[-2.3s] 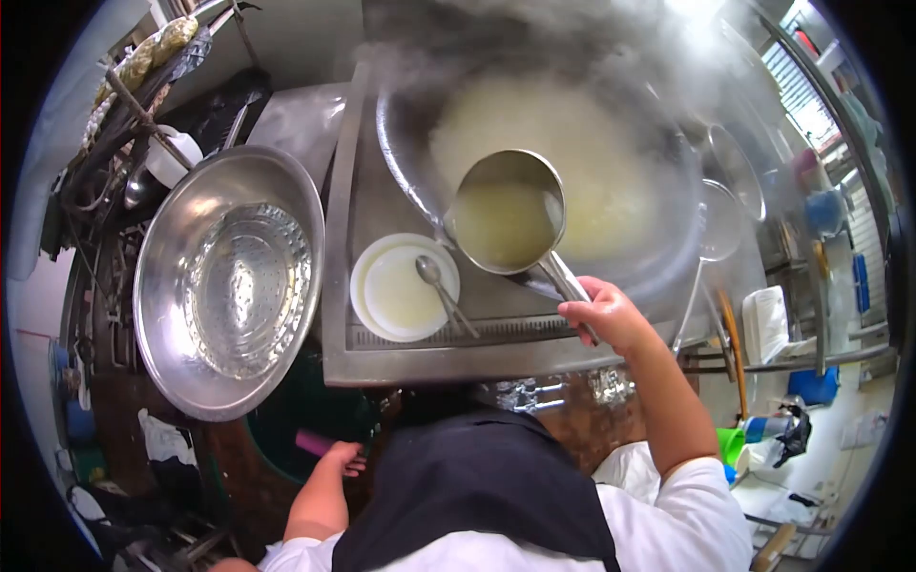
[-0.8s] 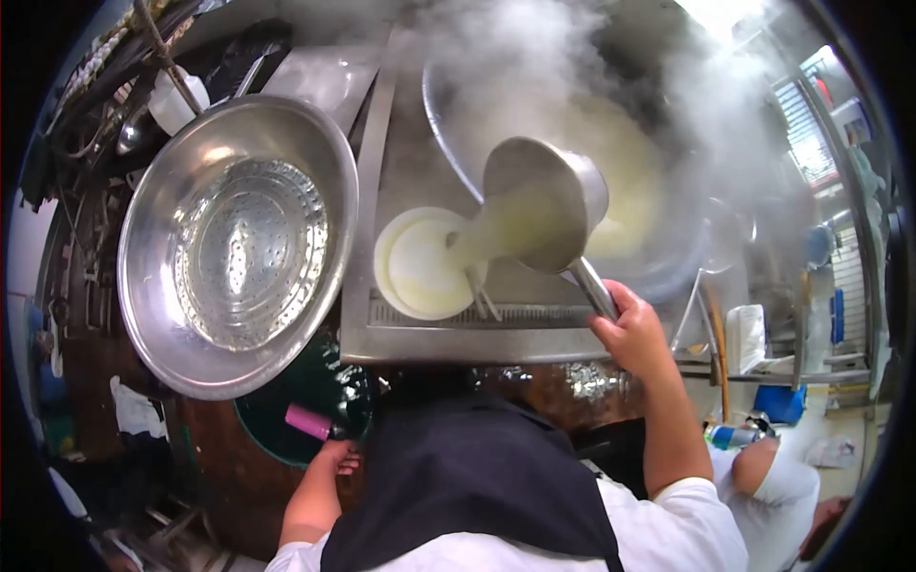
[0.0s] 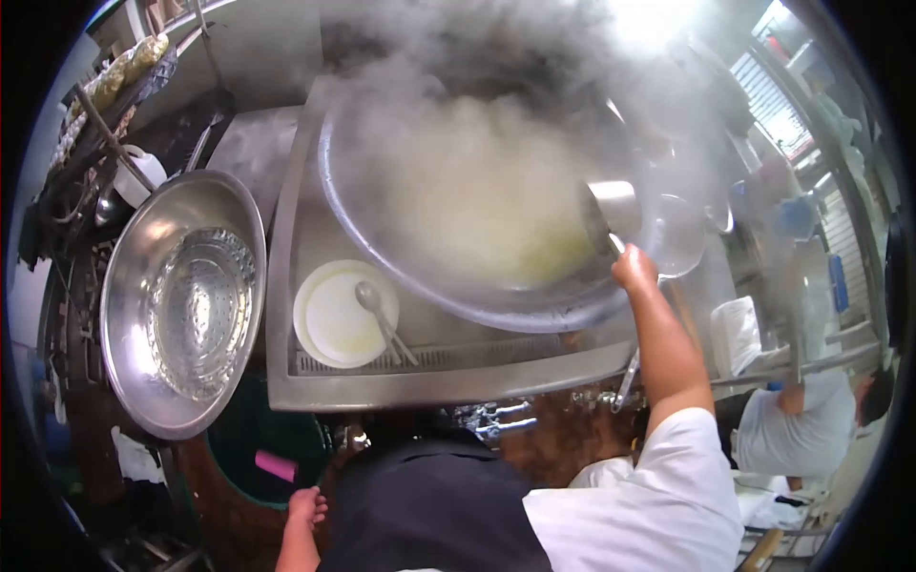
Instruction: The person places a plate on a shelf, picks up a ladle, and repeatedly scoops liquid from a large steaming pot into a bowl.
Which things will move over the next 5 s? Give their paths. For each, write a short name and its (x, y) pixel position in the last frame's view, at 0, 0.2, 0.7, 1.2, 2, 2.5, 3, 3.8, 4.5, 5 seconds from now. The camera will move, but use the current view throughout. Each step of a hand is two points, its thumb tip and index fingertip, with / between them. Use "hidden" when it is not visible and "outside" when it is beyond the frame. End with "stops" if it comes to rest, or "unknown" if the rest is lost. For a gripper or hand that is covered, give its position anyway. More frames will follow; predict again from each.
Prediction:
steel dipper ladle: (607, 210) (581, 229) (499, 255) (444, 267) (424, 270) (416, 248) (611, 210) (471, 253) (436, 265) (425, 266)
left hand: (316, 486)/(318, 489) (338, 503)/(339, 506) (331, 505)/(335, 507) (325, 503)/(328, 505) (321, 508)/(324, 511) (326, 507)/(329, 509) (336, 505)/(337, 506) (329, 512)/(332, 513) (317, 505)/(319, 507) unknown
right hand: (618, 262)/(623, 256) (593, 275)/(598, 275) (547, 320)/(547, 315) (505, 357)/(508, 344) (486, 370)/(491, 348) (491, 338)/(495, 311) (625, 257)/(628, 250) (526, 326)/(528, 319) (489, 360)/(495, 345) (486, 364)/(497, 343)

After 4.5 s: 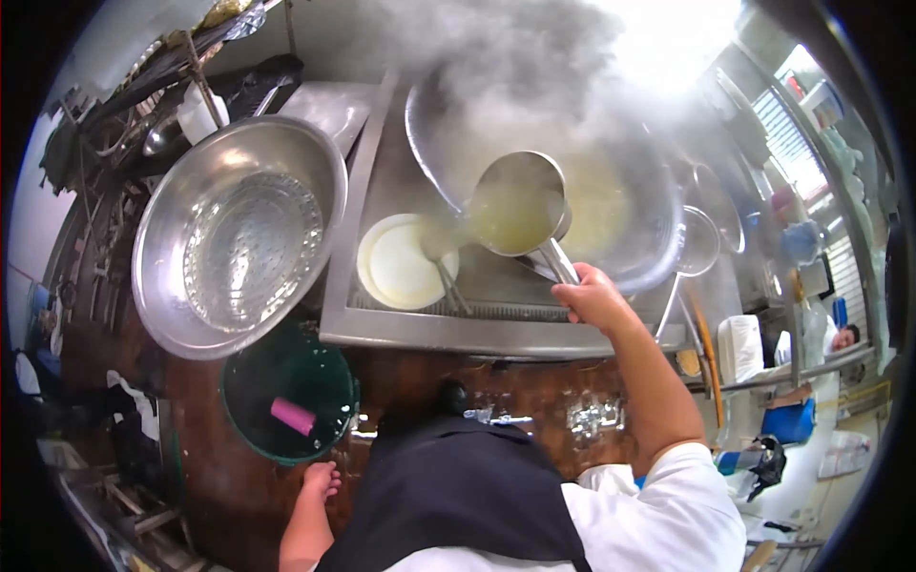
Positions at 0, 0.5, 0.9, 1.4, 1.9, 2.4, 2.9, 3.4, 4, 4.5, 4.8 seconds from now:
steel dipper ladle: (521, 207) (513, 206) (492, 196) (591, 191) (592, 219) (548, 213) (521, 204) (510, 204) (495, 203) (576, 181) (647, 202)
right hand: (557, 290)/(559, 282) (555, 291)/(562, 279) (548, 282)/(553, 260) (611, 249)/(615, 238) (611, 260)/(615, 263) (587, 275)/(583, 269) (568, 283)/(567, 275) (554, 284)/(561, 279) (555, 285)/(561, 263) (603, 244)/(608, 232) (654, 239)/(656, 237)

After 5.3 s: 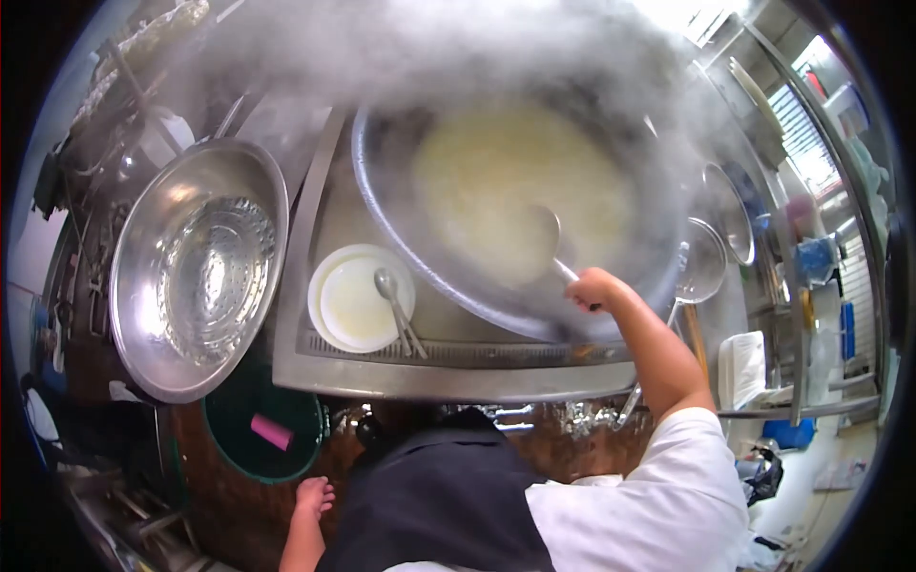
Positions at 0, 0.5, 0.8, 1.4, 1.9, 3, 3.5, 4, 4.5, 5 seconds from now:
steel dipper ladle: (534, 239) (478, 242) (458, 241) (446, 247) (439, 248) (611, 232) (522, 252) (470, 255) (457, 262) (452, 261)
left hand: (323, 476)/(325, 477) (312, 460)/(314, 461) (318, 463)/(319, 465) (317, 468)/(318, 471) (320, 465)/(320, 466) (331, 482)/(332, 483) (324, 483)/(325, 484) (313, 479)/(315, 480) stops
right hand: (571, 294)/(574, 296) (541, 332)/(540, 322) (520, 341)/(524, 330) (503, 350)/(515, 333) (504, 353)/(515, 327) (624, 277)/(627, 277) (565, 319)/(567, 315) (519, 342)/(533, 348) (507, 361)/(520, 354) (503, 361)/(517, 349)

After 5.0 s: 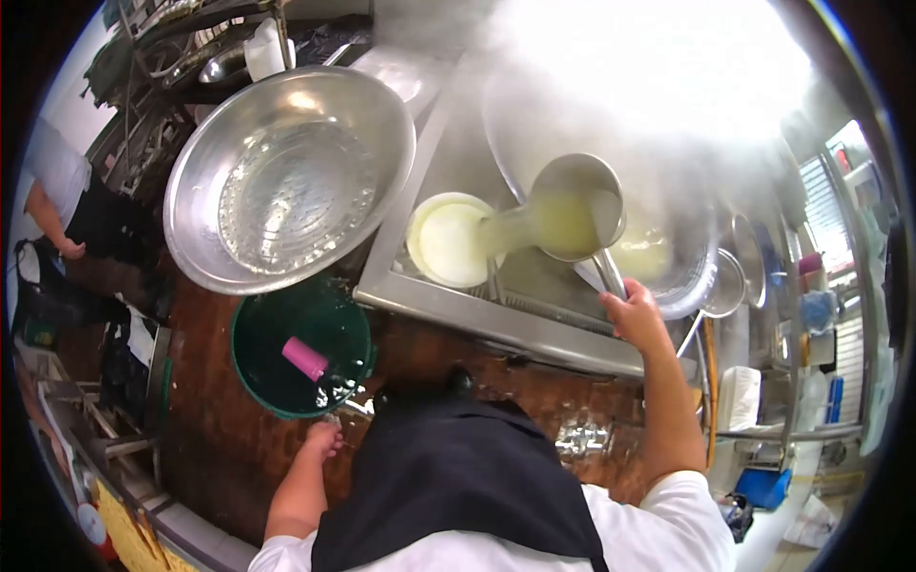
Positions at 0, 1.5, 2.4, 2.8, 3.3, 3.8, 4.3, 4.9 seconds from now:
steel dipper ladle: (578, 210) (659, 243) (584, 206) (578, 207) (574, 207) (569, 202) (623, 199) (634, 241)
left hand: (339, 423)/(339, 426) (366, 427)/(365, 428) (348, 419)/(348, 422) (340, 427)/(341, 430) (340, 420)/(340, 424) (339, 426)/(340, 430) (348, 414)/(349, 416) (368, 423)/(367, 424)
right hand: (604, 294)/(610, 292) (665, 282)/(665, 282) (599, 296)/(601, 290) (582, 303)/(589, 295) (578, 306)/(584, 301) (581, 304)/(590, 287) (630, 271)/(636, 262) (642, 284)/(643, 286)

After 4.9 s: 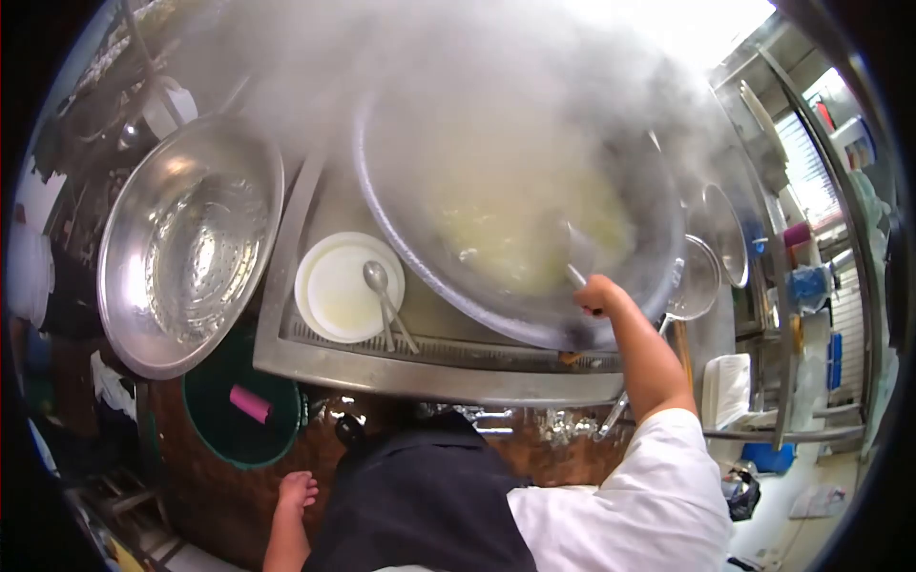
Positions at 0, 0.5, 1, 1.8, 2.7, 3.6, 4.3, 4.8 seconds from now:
steel dipper ladle: (570, 249) (493, 247) (464, 254) (445, 253) (570, 224) (504, 247) (449, 257) (442, 261)
left hand: (307, 472)/(309, 472) (293, 478)/(295, 478) (292, 469)/(294, 470) (289, 472)/(291, 472) (293, 469)/(296, 468) (298, 481)/(300, 481) (288, 478)/(291, 477) (285, 481)/(287, 481)
right hand: (583, 301)/(586, 302) (537, 343)/(536, 328) (479, 365)/(493, 351) (466, 374)/(486, 352) (588, 291)/(597, 277) (547, 322)/(550, 318) (487, 371)/(497, 355) (483, 380)/(499, 357)

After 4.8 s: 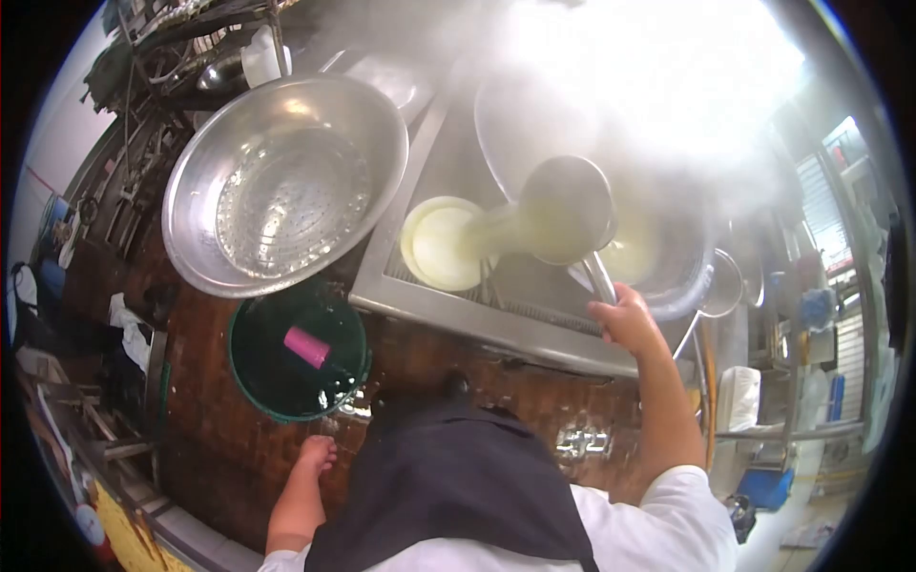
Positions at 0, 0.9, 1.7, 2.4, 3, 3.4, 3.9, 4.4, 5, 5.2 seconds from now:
steel dipper ladle: (568, 213) (586, 191) (598, 218) (586, 222) (583, 226) (580, 227) (581, 230) (572, 223) (610, 187) (661, 220)
left hand: (331, 436)/(332, 438) (336, 431)/(337, 433) (359, 434)/(360, 434) (334, 425)/(335, 426) (323, 429)/(324, 430) (329, 424)/(330, 427) (330, 424)/(332, 427) (330, 423)/(332, 428) (333, 432)/(335, 434) (342, 429)/(341, 430)
right hand: (593, 306)/(599, 295) (619, 285)/(628, 268) (617, 274)/(618, 277) (618, 305)/(615, 294) (606, 311)/(609, 306) (601, 319)/(606, 307) (609, 311)/(611, 315) (606, 307)/(610, 302) (628, 265)/(635, 257) (662, 266)/(670, 266)

